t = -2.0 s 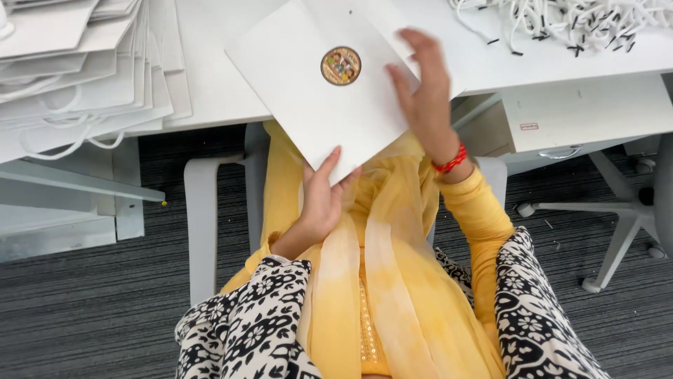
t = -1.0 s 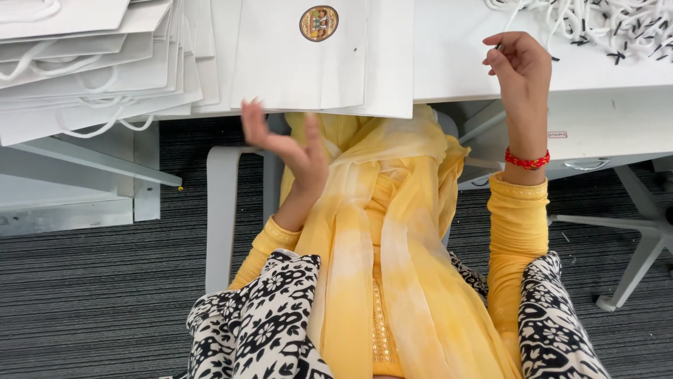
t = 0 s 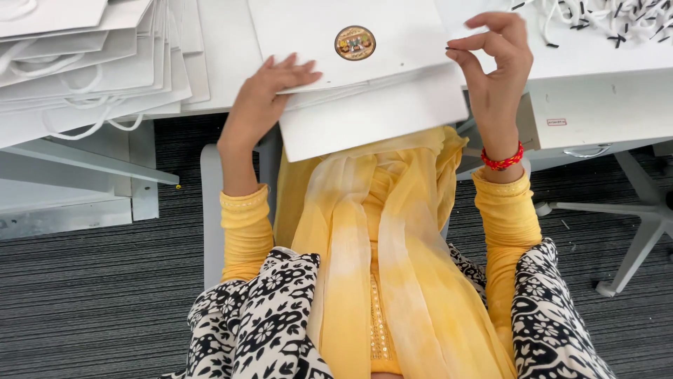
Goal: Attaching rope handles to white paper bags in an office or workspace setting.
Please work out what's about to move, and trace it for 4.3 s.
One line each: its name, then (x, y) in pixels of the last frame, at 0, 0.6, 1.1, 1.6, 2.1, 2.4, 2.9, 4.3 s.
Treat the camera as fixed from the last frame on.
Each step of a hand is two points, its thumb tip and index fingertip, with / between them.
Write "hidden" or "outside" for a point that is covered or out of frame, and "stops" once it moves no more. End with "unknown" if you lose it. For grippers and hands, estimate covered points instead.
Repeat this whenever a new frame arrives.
white rope handle with black tips: (505, 19) (433, 47) (426, 40) (424, 39) (414, 59) (416, 42) (410, 37) (404, 36)
left hand: (300, 93)/(321, 73) (325, 82)/(321, 69) (331, 69)/(330, 64) (331, 67)/(332, 62) (330, 68)/(333, 65) (329, 67)/(332, 64) (326, 58)/(331, 55) (330, 70)/(330, 56)
right hand: (445, 51)/(451, 44) (343, 57)/(348, 54) (335, 54)/(338, 53) (346, 68)/(344, 61) (429, 59)/(440, 48) (498, 31)/(499, 29) (355, 68)/(357, 63) (388, 69)/(385, 46)

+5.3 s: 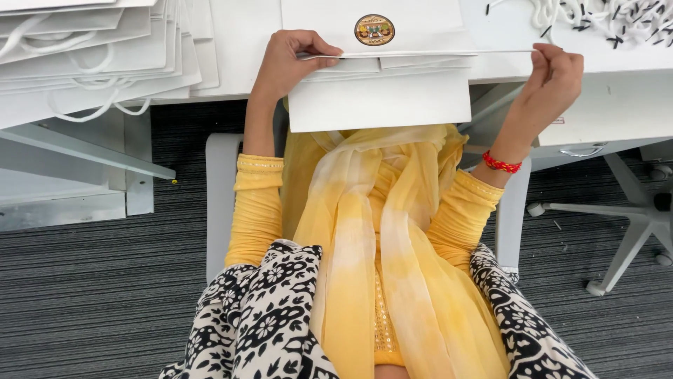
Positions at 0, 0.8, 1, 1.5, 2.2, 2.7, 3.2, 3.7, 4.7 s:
white rope handle with black tips: (436, 53) (388, 39) (390, 34) (392, 33) (387, 34) (386, 33) (385, 30) stops
right hand: (538, 51)/(533, 48) (417, 30)/(420, 20) (420, 39)/(423, 33) (434, 54)/(433, 43) (427, 53)/(424, 46) (426, 55)/(421, 47) (418, 52)/(419, 45) (426, 63)/(421, 54) (426, 53)/(422, 57)

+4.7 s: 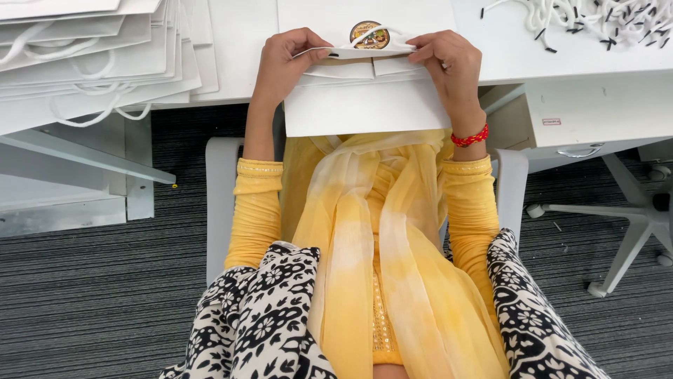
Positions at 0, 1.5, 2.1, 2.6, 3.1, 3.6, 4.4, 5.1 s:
white paper bag with round logo: (368, 63) (369, 64) (375, 58) (373, 53) (372, 47) (368, 51) (371, 52) (374, 51)
white rope handle with black tips: (379, 27) (375, 22) (375, 15) (374, 9) outside (370, 1) (354, 4) hidden
white rope handle with black tips: hidden hidden (520, 1) (526, 5) (511, 23) (476, 44) (449, 52) (421, 82)
left hand: (329, 52)/(329, 49) (329, 53)/(328, 49) (320, 39)/(326, 34) (308, 51)/(332, 47) (336, 71)/(340, 33) (333, 75)/(339, 46) (324, 43)/(340, 27) (318, 26)/(339, 22)
right hand: (422, 52)/(418, 57) (418, 50)/(419, 48) (482, 12)/(489, 7) (496, 40)/(493, 20) (483, 51)/(478, 48) (403, 24)/(405, 17) (389, 56)/(381, 64) (342, 62)/(348, 71)

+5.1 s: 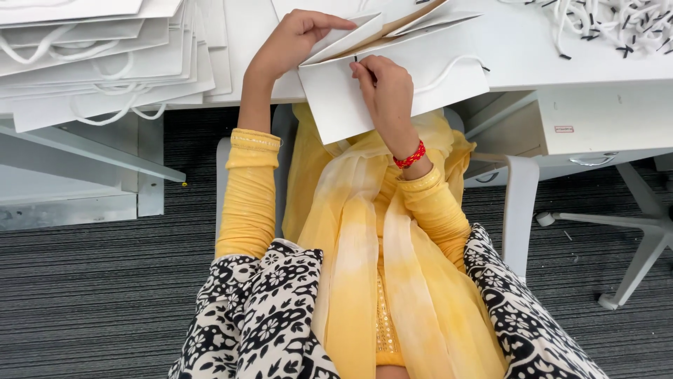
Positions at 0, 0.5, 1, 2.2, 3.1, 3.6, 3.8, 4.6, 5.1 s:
white paper bag with round logo: (387, 53) (380, 57) (379, 57) (381, 54) (381, 45) stops
white rope handle with black tips: hidden hidden (363, 5) (369, 2) outside outside outside outside (383, 3)
white rope handle with black tips: (433, 84) (436, 76) (443, 77) (425, 107) (452, 109) (410, 114) (405, 112) (402, 108) (411, 116)
left hand: (331, 26)/(352, 23) (334, 31)/(354, 27) (325, 43)/(354, 34) (346, 59)/(357, 40) (416, 45)/(401, 29) outside/(376, 8) (396, 2)/(382, 15) (402, 20)/(386, 28) (406, 42)/(392, 44)
right hand: (355, 63)/(360, 71) (351, 53)/(365, 47) (362, 76)/(361, 66) (378, 126)/(384, 124) (538, 95)/(529, 90) (426, 45)/(431, 43) (425, 38)/(432, 36) (434, 39)/(426, 21) (428, 41)/(424, 40)

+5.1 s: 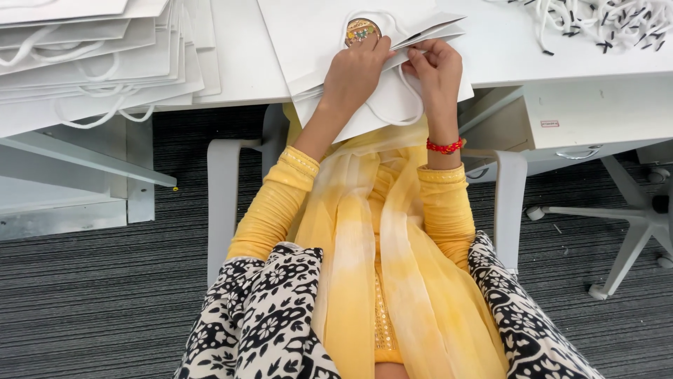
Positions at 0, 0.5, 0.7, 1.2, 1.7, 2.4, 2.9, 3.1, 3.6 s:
white rope handle with black tips: (368, 12) (368, 12) (368, 10) (369, 10) (383, 10) (368, 36) (356, 47) (379, 81) (386, 134)
white rope handle with black tips: (400, 122) (399, 123) (397, 122) (390, 121) (374, 109) (389, 90) (385, 105) (375, 99) (384, 142)
left hand: (393, 50)/(379, 51) (394, 50)/(380, 49) (393, 50)/(380, 48) (394, 53)/(377, 51) (396, 44)/(376, 31) (372, 121)/(379, 114) (340, 147)/(323, 72) (323, 122)/(318, 68) (321, 126)/(317, 74)
right hand: (414, 48)/(410, 46) (414, 53)/(409, 47) (410, 55)/(405, 50) (407, 68)/(416, 64) (356, 162)/(352, 149) (421, 78)/(435, 58) (354, 85)/(359, 66) (370, 114)/(376, 96) (378, 163)/(377, 149)

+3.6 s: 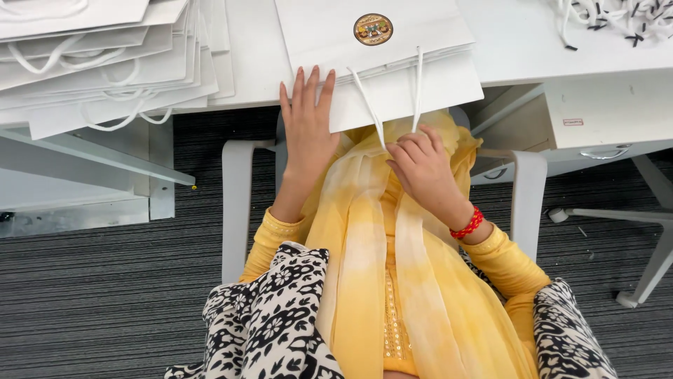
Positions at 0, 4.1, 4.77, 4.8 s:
white paper bag with round logo: (379, 55) outside stops
white rope handle with black tips: (400, 132) outside hidden hidden
white rope handle with black tips: (397, 139) outside stops
left hand: (334, 123)/(331, 70) outside (341, 67)/(336, 33) (340, 67)/(336, 34)

